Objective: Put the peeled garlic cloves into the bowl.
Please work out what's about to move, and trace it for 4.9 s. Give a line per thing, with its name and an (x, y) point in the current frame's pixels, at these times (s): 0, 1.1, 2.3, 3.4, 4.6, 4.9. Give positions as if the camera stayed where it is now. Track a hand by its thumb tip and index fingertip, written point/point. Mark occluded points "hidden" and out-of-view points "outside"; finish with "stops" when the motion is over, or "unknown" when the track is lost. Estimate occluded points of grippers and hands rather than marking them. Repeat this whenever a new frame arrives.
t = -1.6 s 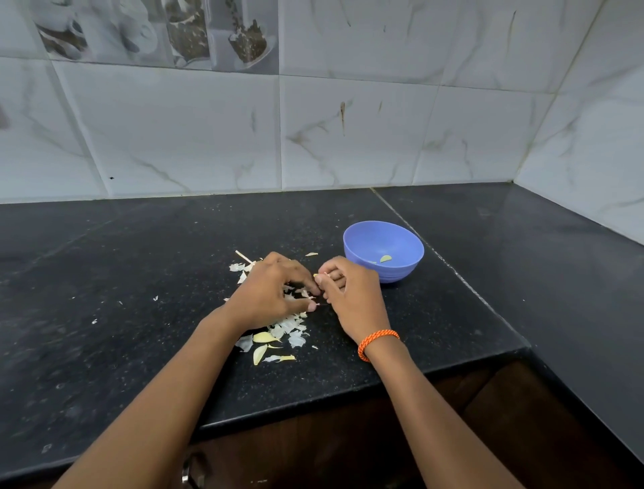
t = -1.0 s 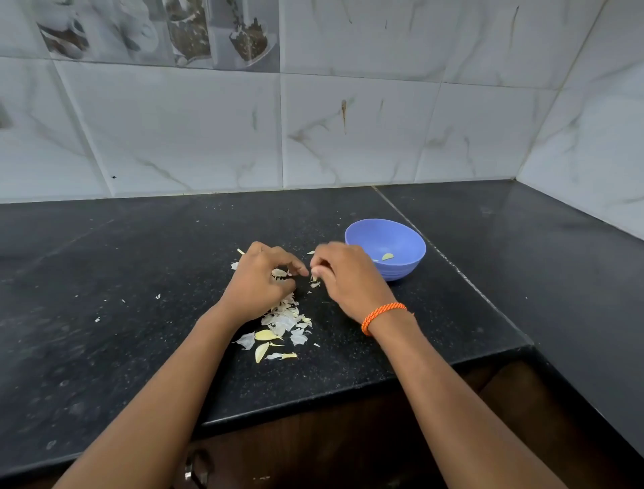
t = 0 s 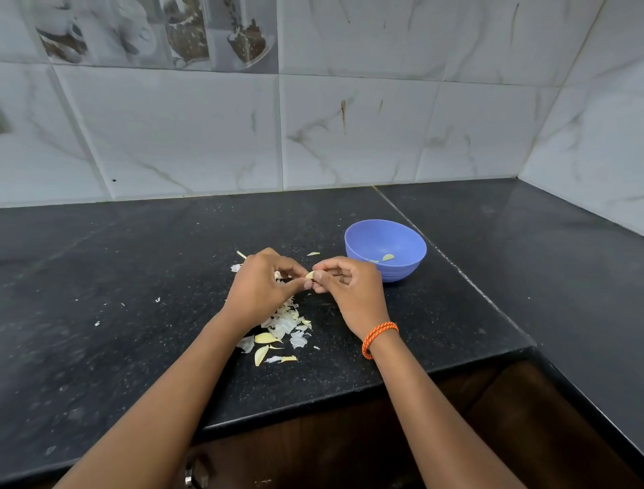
small pale garlic clove: (310, 275) (312, 272) (310, 281) (307, 269) (312, 263) (311, 262)
left hand: (310, 282)/(308, 276) (307, 279)/(309, 279) (309, 285)/(308, 283) (310, 275)/(310, 268) (309, 268)/(313, 258) (307, 266)/(308, 266)

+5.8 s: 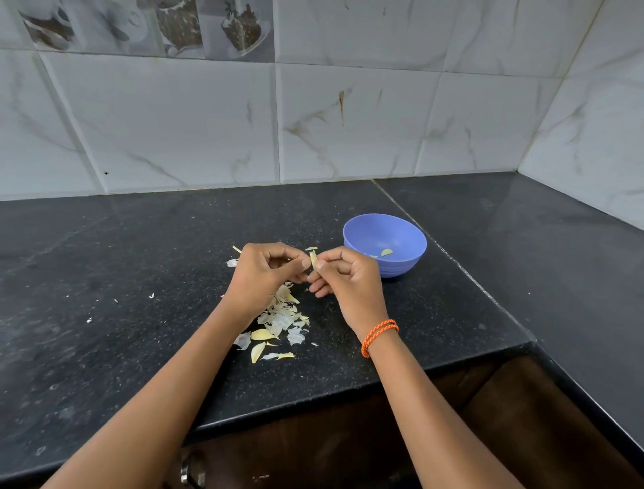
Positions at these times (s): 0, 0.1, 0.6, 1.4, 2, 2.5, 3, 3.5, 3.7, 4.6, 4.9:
right hand: (321, 264)/(317, 265) (320, 262)/(317, 264) (321, 263)/(324, 256) (333, 261)/(316, 257) (324, 261)/(318, 265) (326, 257)/(312, 250) (310, 269)/(312, 259) (327, 263)/(315, 260) (319, 266)/(311, 263) (310, 265)/(308, 261) (321, 269)/(309, 256)

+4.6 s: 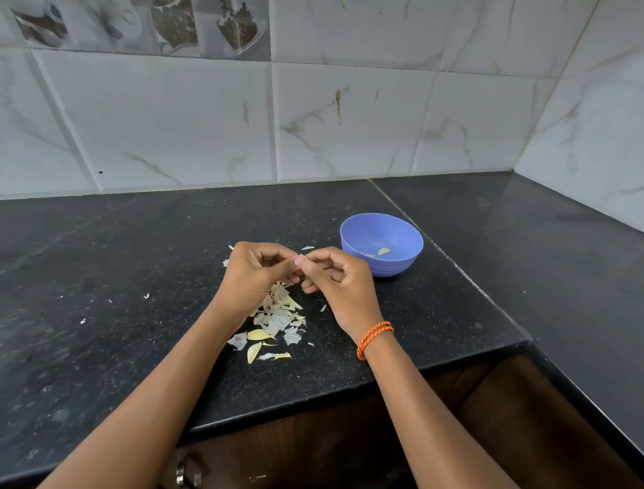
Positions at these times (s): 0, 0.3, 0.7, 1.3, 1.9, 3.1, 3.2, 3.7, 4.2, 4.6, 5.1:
right hand: (307, 265)/(304, 261) (318, 269)/(305, 256) (301, 266)/(311, 261) (320, 264)/(318, 271) (309, 264)/(307, 267) (318, 257)/(311, 279) (311, 262)/(317, 284) (304, 269)/(305, 261) (310, 267)/(305, 245) (315, 264)/(316, 257) (317, 262)/(319, 257)

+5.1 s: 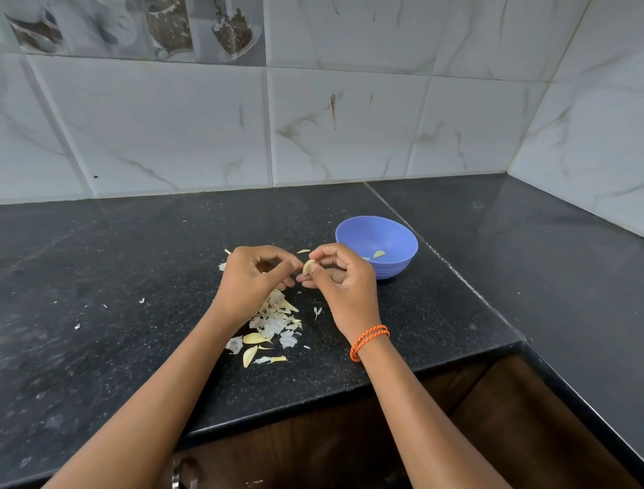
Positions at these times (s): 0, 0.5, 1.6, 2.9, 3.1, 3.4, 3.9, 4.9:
right hand: (313, 266)/(314, 260) (311, 269)/(314, 262) (304, 270)/(305, 254) (304, 273)/(304, 260) (306, 270)/(306, 248) (310, 267)/(305, 254) (306, 271)/(311, 267) (319, 259)/(313, 258)

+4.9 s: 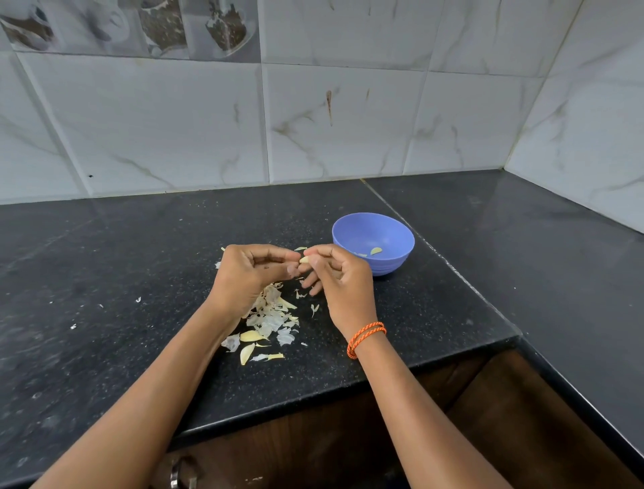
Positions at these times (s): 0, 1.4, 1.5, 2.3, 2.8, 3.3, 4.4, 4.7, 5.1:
plump yellowish garlic clove: (251, 337) (250, 334) (252, 312) (296, 271) (301, 274) (313, 271) hidden hidden hidden
left hand: (293, 269)/(295, 259) (273, 258)/(274, 266) (272, 256)/(276, 263) (295, 278)/(295, 268) (299, 279)/(297, 281) (281, 281)/(296, 285) (284, 271)/(291, 269) stops
right hand: (316, 256)/(310, 255) (249, 323)/(251, 326) (257, 304)/(258, 311) (303, 274)/(301, 268) (308, 278)/(303, 273) (320, 270)/(314, 268) (315, 270)/(313, 278) (306, 285)/(299, 286) (307, 285)/(302, 290)

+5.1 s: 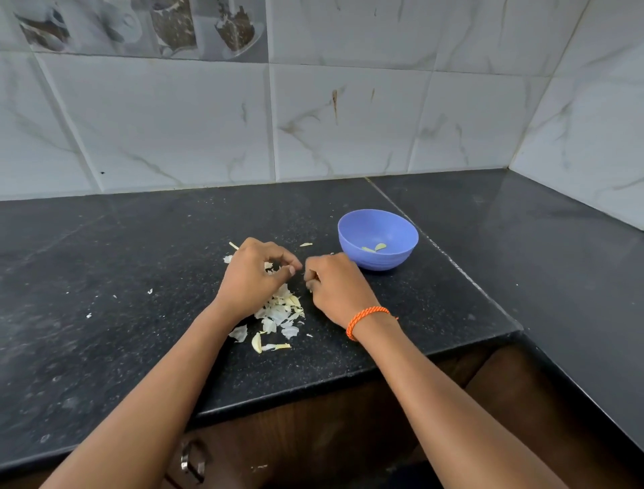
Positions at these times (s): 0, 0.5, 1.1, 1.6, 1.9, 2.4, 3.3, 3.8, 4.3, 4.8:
plump yellowish garlic clove: hidden (305, 263) (307, 261) (303, 260) (308, 259) (316, 253) (303, 260) (300, 260) (306, 255) (307, 257)
left hand: (290, 267)/(299, 267) (303, 269)/(304, 268) (298, 263)/(299, 269) (297, 261)/(300, 268) (297, 262)/(298, 270) (299, 264)/(295, 272) (297, 259)/(299, 263) stops
right hand: (312, 280)/(308, 284) (319, 262)/(314, 260) (320, 259)/(314, 263) (312, 264)/(306, 243) (313, 265)/(310, 254) (325, 257)/(312, 243) (313, 265)/(309, 259) (309, 267)/(307, 265) (319, 257)/(311, 254) (312, 259)/(312, 255)

